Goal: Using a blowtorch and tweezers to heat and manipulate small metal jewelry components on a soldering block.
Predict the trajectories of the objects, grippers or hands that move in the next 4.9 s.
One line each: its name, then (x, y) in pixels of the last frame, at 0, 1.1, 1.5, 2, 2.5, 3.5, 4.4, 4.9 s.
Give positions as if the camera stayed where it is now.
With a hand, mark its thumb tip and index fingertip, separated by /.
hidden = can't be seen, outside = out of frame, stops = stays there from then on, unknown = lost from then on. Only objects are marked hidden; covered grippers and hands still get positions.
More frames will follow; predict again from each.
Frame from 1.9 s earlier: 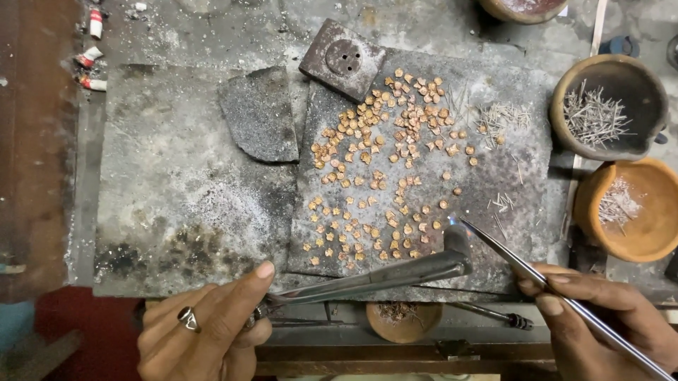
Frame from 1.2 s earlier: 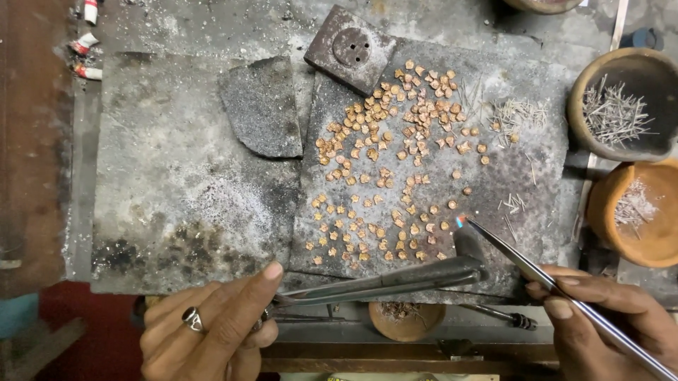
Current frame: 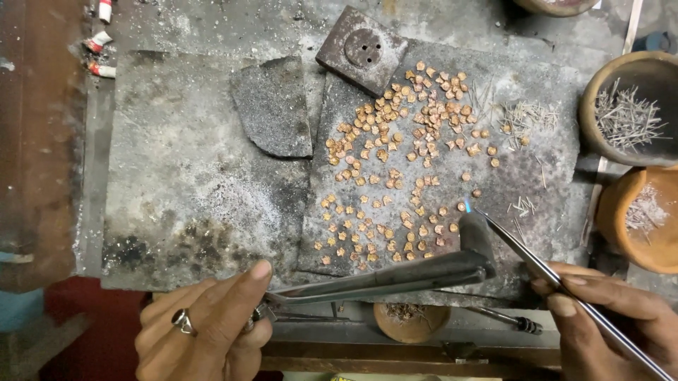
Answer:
gas blowtorch: (383, 280) (392, 279) (392, 280) (392, 280) (392, 282) (365, 289) (358, 294) (367, 301)
steel tweezers: (577, 300) (566, 289) (566, 288) (565, 288) (566, 289) (571, 293) (600, 311) (583, 324)
left hand: (263, 315)/(260, 266) (275, 299)/(279, 263) (268, 293)/(279, 263) (265, 289)/(277, 264) (268, 295)/(278, 265) (239, 308)/(235, 267) (259, 319)/(247, 273) (247, 310)/(251, 278)
right hand: (558, 293)/(573, 288) (559, 281)/(573, 281) (558, 280)/(574, 279) (559, 282)/(570, 276) (559, 279)/(573, 280) (549, 282)/(568, 281) (579, 301)/(593, 299) (572, 322)/(596, 318)

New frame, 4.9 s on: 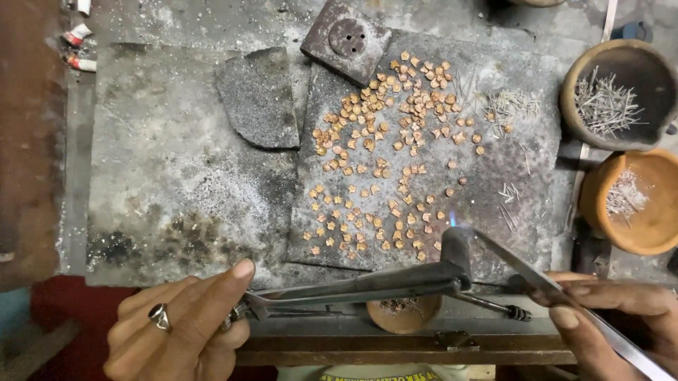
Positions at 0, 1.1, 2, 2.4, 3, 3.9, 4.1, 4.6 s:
gas blowtorch: (358, 288) (365, 291) (342, 289) (351, 298) (358, 293) (333, 285) (336, 287) (337, 294)
steel tweezers: (570, 305) (554, 295) (556, 298) (544, 297) (538, 295) (539, 296) (539, 296) (551, 301)
tiny silver pin: (469, 228) (452, 223) (449, 221) (448, 220) (447, 219) hidden hidden hidden
left hand: (237, 300)/(241, 267) (244, 287)/(260, 268) (217, 311)/(220, 267) (232, 307)/(238, 269) (233, 290)/(248, 268) (207, 319)/(206, 266) (215, 322)/(216, 266) (208, 324)/(211, 267)
right hand: (559, 304)/(582, 299) (544, 297)/(557, 293) (543, 296)/(554, 291) (540, 300)/(546, 291) (530, 296)/(539, 292) (532, 293)/(540, 290) (532, 298)/(540, 291) (550, 315)/(569, 299)

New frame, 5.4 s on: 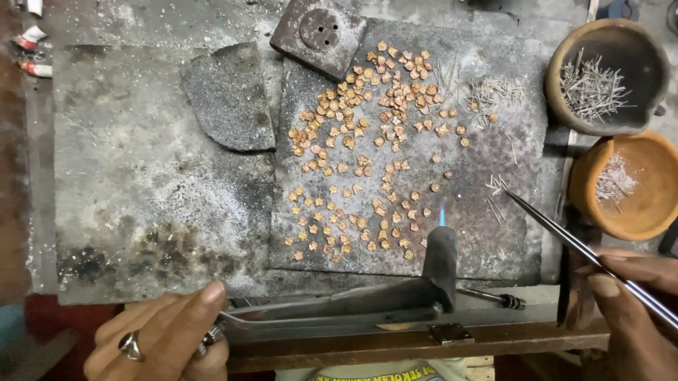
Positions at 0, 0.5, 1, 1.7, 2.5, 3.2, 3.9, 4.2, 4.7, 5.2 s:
gas blowtorch: (339, 308) (339, 311) (346, 315) (350, 313) (333, 314) (346, 317) (342, 322) (294, 314) (315, 321) (316, 313)
steel tweezers: (599, 262) (578, 296) (560, 301) (552, 300) (552, 299) (549, 297) (548, 297) (536, 306) (517, 300) (514, 299)
tiny silver pin: (501, 187) (476, 225) (452, 223) (445, 231) (445, 232) (443, 230) (446, 228) (439, 234) (423, 227) (421, 226)
left hand: (231, 314)/(214, 284) (213, 330)/(221, 288) (218, 318)/(227, 293) (219, 312)/(237, 291) (196, 317)/(214, 291) (220, 321)/(229, 298) (221, 346)/(229, 301) (154, 357)/(164, 292) (185, 325)/(194, 300) (190, 322)/(197, 297)
right hand: (598, 275)/(601, 261) (566, 305)/(568, 288) (540, 300)/(557, 293) (535, 302)/(548, 291) (535, 299)/(552, 293) (533, 296)/(551, 290) (535, 299)/(553, 292) (530, 307)/(536, 305) (508, 301)/(514, 297) (503, 298)/(511, 296)

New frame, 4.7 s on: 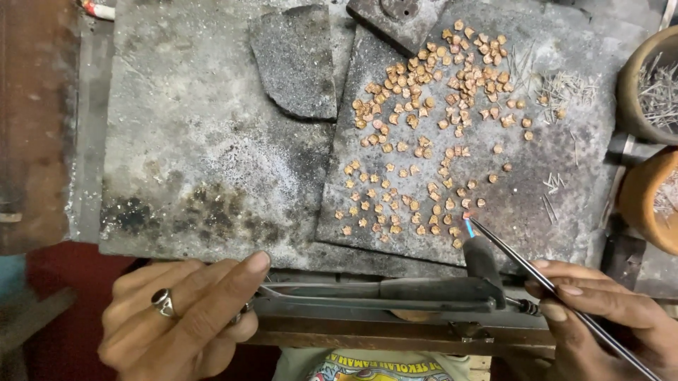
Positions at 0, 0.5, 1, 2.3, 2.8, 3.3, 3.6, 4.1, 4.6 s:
gas blowtorch: (376, 293) (376, 286) (376, 285) (338, 279) (308, 281) (365, 278) (407, 281) (435, 287) (442, 291)
steel tweezers: (566, 300) (564, 298) (564, 298) (576, 319) (675, 299) (658, 268) (628, 312) stops
tiny silver pin: hidden hidden hidden hidden hidden (552, 179) (515, 240) (508, 228) (517, 228)
left hand: (243, 282)/(257, 258) (248, 280)/(259, 255) (251, 291)/(260, 254) (198, 285)/(208, 242) (216, 295)/(226, 249) (257, 284)/(263, 237) (291, 275)/(302, 242) (295, 266)/(326, 245) (301, 273)/(333, 246)
right hand: (555, 299)/(564, 296) (550, 296)/(561, 295) (553, 297)/(564, 294) (571, 324)/(573, 296) (614, 310)/(644, 292) (652, 266)/(660, 259) (627, 317)/(633, 316) (617, 306)/(615, 300) (627, 312)/(624, 303)

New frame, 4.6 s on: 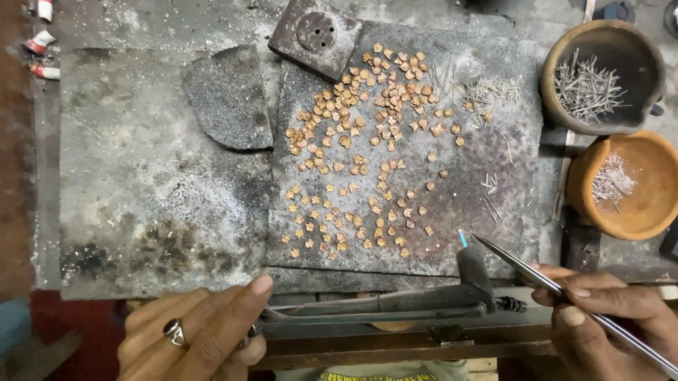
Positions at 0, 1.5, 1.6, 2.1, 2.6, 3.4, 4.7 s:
gas blowtorch: (375, 308) (327, 303) (330, 301) (333, 306) (333, 304) (315, 300) (306, 297)
steel tweezers: (575, 302) (546, 302) (541, 298) (537, 296) (536, 295) (536, 297) (601, 258)
tiny silver pin: (469, 233) (440, 230) (437, 228) (436, 228) (436, 228) hidden hidden
left hand: (241, 304)/(259, 276) (203, 301)/(211, 275) (204, 297)/(215, 279) (208, 300)/(220, 283) (212, 302)/(222, 282) (183, 315)/(187, 278) (211, 327)/(199, 275)
right hand: (575, 307)/(573, 297) (537, 305)/(543, 296) (533, 302)/(539, 293) (530, 302)/(539, 292) (531, 301)/(539, 288) (524, 297)/(532, 288) (587, 257)/(613, 255)

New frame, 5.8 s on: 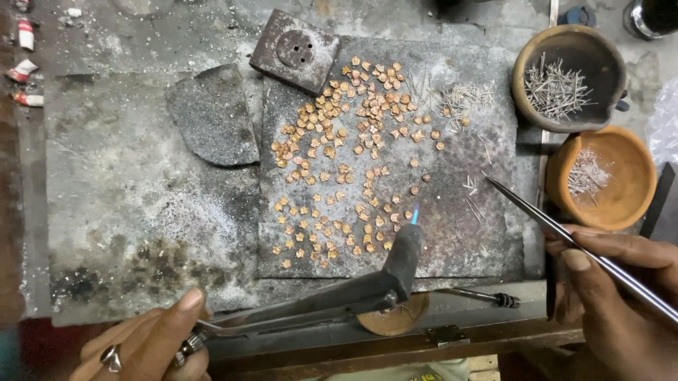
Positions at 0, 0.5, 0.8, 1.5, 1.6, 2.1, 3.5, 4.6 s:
gas blowtorch: (310, 308) (360, 276) (368, 274) (382, 293) (384, 292) (392, 290) (294, 333) (301, 346)
steel tweezers: (585, 251) (570, 274) (565, 276) (563, 278) (563, 278) (563, 275) (516, 307) (513, 314)
tiny silver pin: (484, 174) (467, 200) (460, 201) (468, 210) (467, 211) (466, 210) (418, 249) (409, 255)
left hand: (206, 338)/(192, 288) (245, 311)/(248, 275) (256, 299)/(258, 274) (259, 313)/(264, 278) (260, 307)/(267, 277) (271, 310)/(277, 280) (157, 335)/(174, 304) (170, 343)/(185, 322)
right hand: (572, 247)/(591, 244) (553, 270)/(576, 260) (536, 264)/(558, 263) (552, 275)/(567, 271) (553, 278)/(566, 272) (552, 277)/(570, 275) (513, 319)/(517, 303) (504, 327)/(506, 305)

